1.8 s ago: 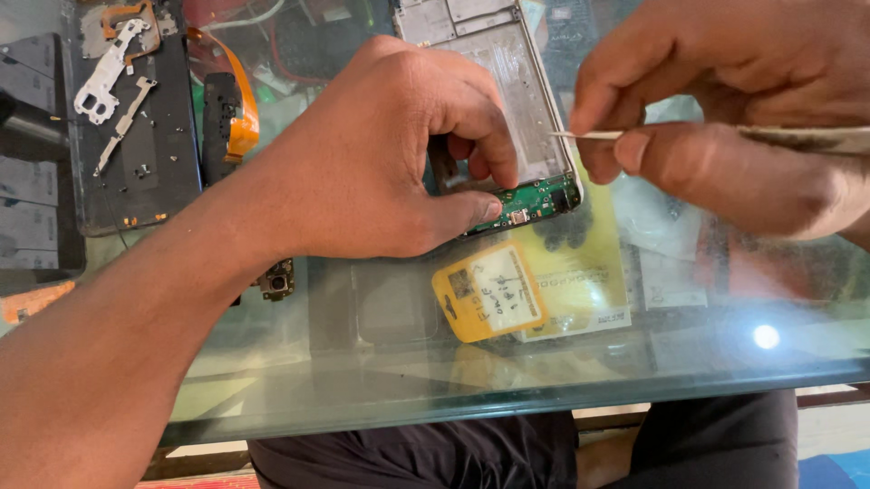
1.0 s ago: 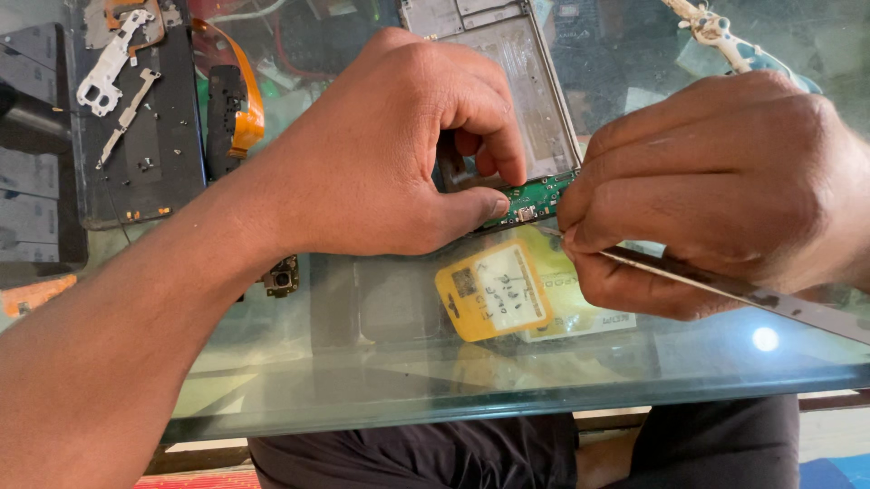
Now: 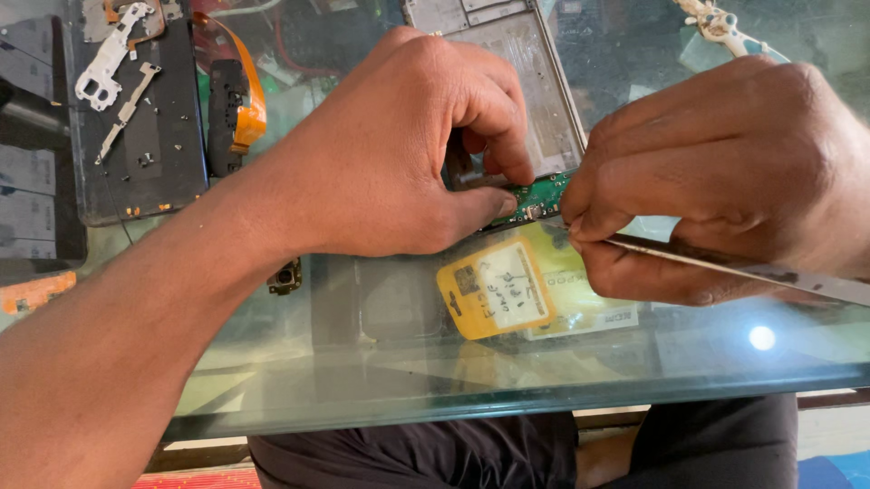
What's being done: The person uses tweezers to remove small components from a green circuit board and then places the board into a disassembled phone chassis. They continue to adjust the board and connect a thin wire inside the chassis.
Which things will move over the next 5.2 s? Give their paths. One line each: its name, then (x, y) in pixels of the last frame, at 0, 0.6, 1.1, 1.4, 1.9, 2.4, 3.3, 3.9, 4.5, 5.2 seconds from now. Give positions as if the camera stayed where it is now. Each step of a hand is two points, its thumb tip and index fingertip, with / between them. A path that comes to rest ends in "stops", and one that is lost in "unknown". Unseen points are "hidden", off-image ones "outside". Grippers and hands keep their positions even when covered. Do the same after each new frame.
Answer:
metal tweezers: (734, 266) (728, 252) (729, 282) (716, 333) (710, 322) (714, 323) (723, 296) (728, 297) (716, 276) (711, 274)
right hand: (584, 238)/(603, 225) (596, 239)/(611, 228) (585, 240)/(601, 232) (581, 251)/(598, 248) (585, 243)/(600, 241) (586, 247)/(598, 239) (591, 248)/(619, 238) (600, 245)/(617, 229) (593, 253)/(609, 231) (594, 252)/(611, 232)

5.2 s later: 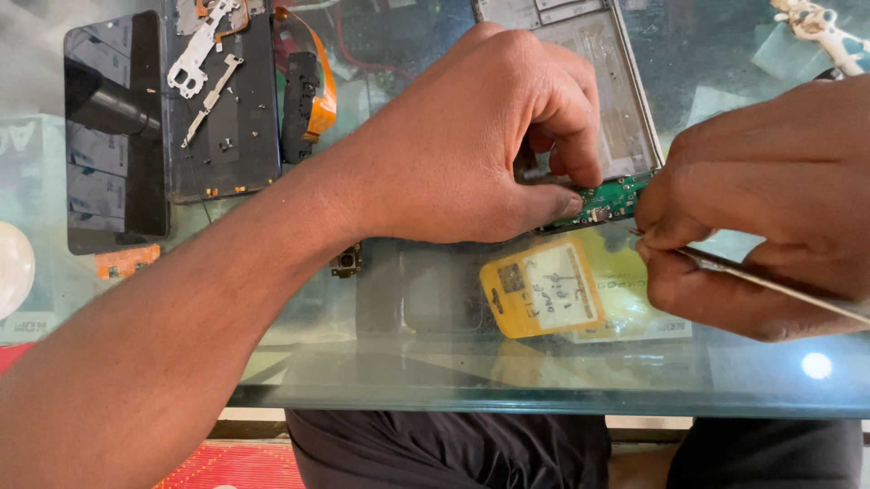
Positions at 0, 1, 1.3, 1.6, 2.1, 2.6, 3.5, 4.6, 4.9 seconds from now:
right hand: (649, 258)/(671, 238) (659, 262)/(677, 242) (659, 263)/(677, 248) (659, 263)/(677, 247) (658, 263)/(679, 245) (651, 251)/(672, 238) (640, 259)/(668, 247) (632, 259)/(674, 244) (642, 261)/(672, 246)

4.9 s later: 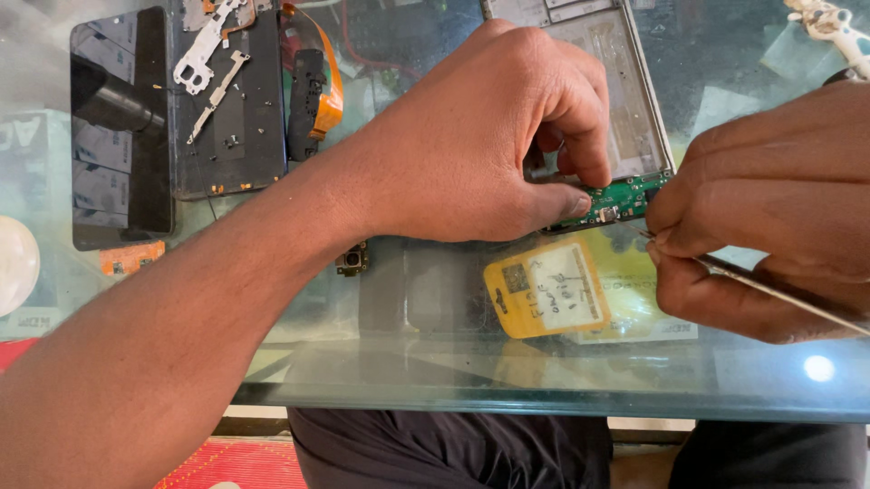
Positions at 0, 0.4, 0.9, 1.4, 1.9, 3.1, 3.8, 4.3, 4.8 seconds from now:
metal tweezers: (788, 299) (793, 294) (822, 218) (829, 220) (806, 265) (766, 308) (794, 281) (861, 180) (841, 148)
left hand: (579, 208)/(593, 188) (578, 208)/(592, 189) (571, 206)/(580, 189) (565, 212)/(572, 187) (555, 209)/(572, 182) (561, 197)/(567, 176) (558, 201)/(581, 180) stops
right hand: (648, 263)/(679, 247) (657, 259)/(690, 246) (674, 209)/(693, 204) (691, 211)/(639, 204) (631, 225)/(630, 208) (617, 236)/(611, 207) (613, 226)/(602, 193) (691, 195)/(658, 185) (684, 183)/(682, 167)

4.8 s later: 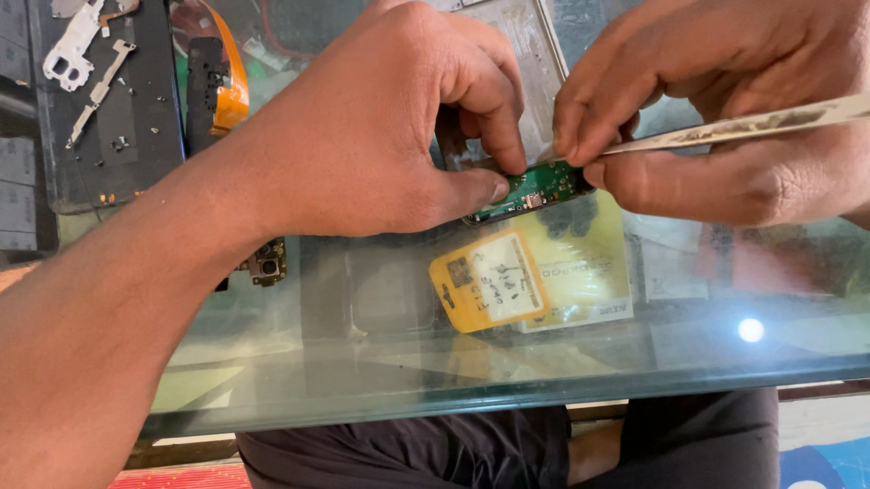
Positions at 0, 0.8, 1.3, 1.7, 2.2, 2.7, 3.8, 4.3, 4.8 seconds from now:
metal tweezers: (741, 128) (760, 69) (734, 61) (692, 59) (692, 58) (704, 55) (718, 15) (720, 25) (722, 34)
left hand: (492, 193)/(506, 168) (490, 191)/(504, 169) (489, 192)/(502, 169) (487, 194)/(501, 170) (488, 196)/(502, 172) (489, 193)/(499, 167) (493, 189)/(502, 170) (495, 165)/(504, 154) (301, 39)/(286, 30)
right hand: (609, 168)/(605, 152) (626, 107)/(606, 95) (599, 136)/(594, 117) (590, 142)/(587, 130) (589, 140)/(588, 130) (613, 140)/(614, 138) (641, 69)/(612, 71) outside outside/(577, 8)

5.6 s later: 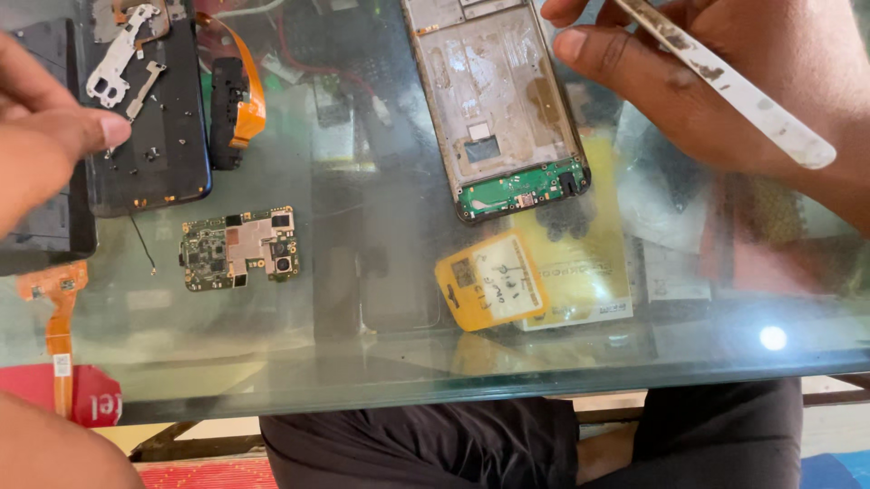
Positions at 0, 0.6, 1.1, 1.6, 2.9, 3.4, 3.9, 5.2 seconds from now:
metal tweezers: (687, 49) (675, 61) (850, 9) hidden (783, 10) (760, 22) (776, 31) (737, 28)
thin black antenna wire: (136, 228) (302, 173) (493, 109) (589, 66) (564, 72) (555, 86) (554, 87) (537, 65)
left hand: (113, 114)/(73, 131) (101, 172)/(88, 195) (487, 108)/(461, 114) (502, 39)/(522, 14) (515, 129)/(536, 125) (524, 75)/(614, 26) (532, 89)/(587, 77) (502, 64)/(514, 63)
right hand: (573, 44)/(575, 34) (568, 68)/(575, 39) outside/(590, 21) (623, 18)/(590, 24) (577, 68)/(592, 62) (585, 84)/(582, 76) (584, 86)/(632, 67) (650, 48)/(632, 44)

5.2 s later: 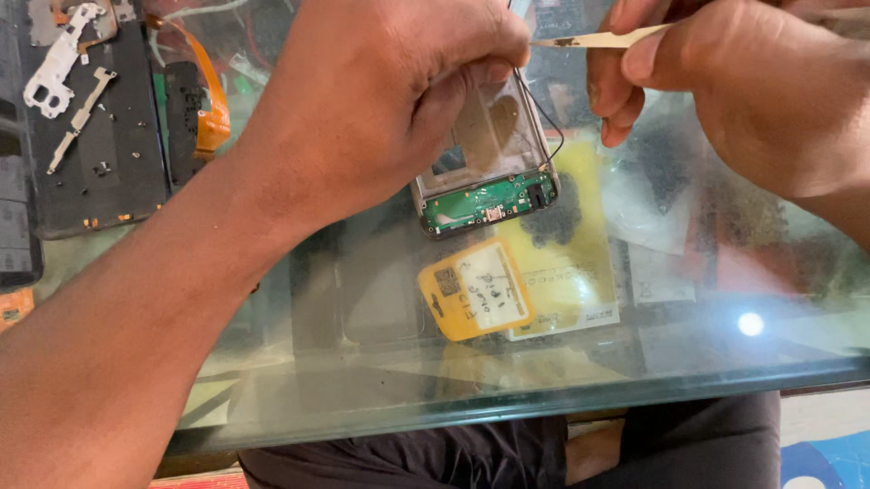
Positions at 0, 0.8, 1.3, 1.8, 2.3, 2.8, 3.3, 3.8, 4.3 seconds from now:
metal tweezers: (720, 30) (721, 85) (717, 91) stops
thin black antenna wire: (518, 68) (503, 83) (505, 89) (504, 90) (503, 93) (501, 95) stops
left hand: (481, 68)/(494, 67) (467, 79)/(484, 76) (470, 85)/(492, 78) (472, 90)/(493, 77) (470, 91)/(489, 80) (466, 89)/(490, 78) (465, 91)/(492, 77) (457, 93)/(484, 84) (453, 94)/(480, 86)
right hand: (633, 50)/(614, 46) (618, 138)/(605, 143) (609, 139)/(599, 146) (602, 141)/(597, 144) (603, 138)/(602, 144) (599, 146)/(601, 146) (604, 141)/(601, 142) (605, 138)/(604, 139) (604, 137)/(602, 147)

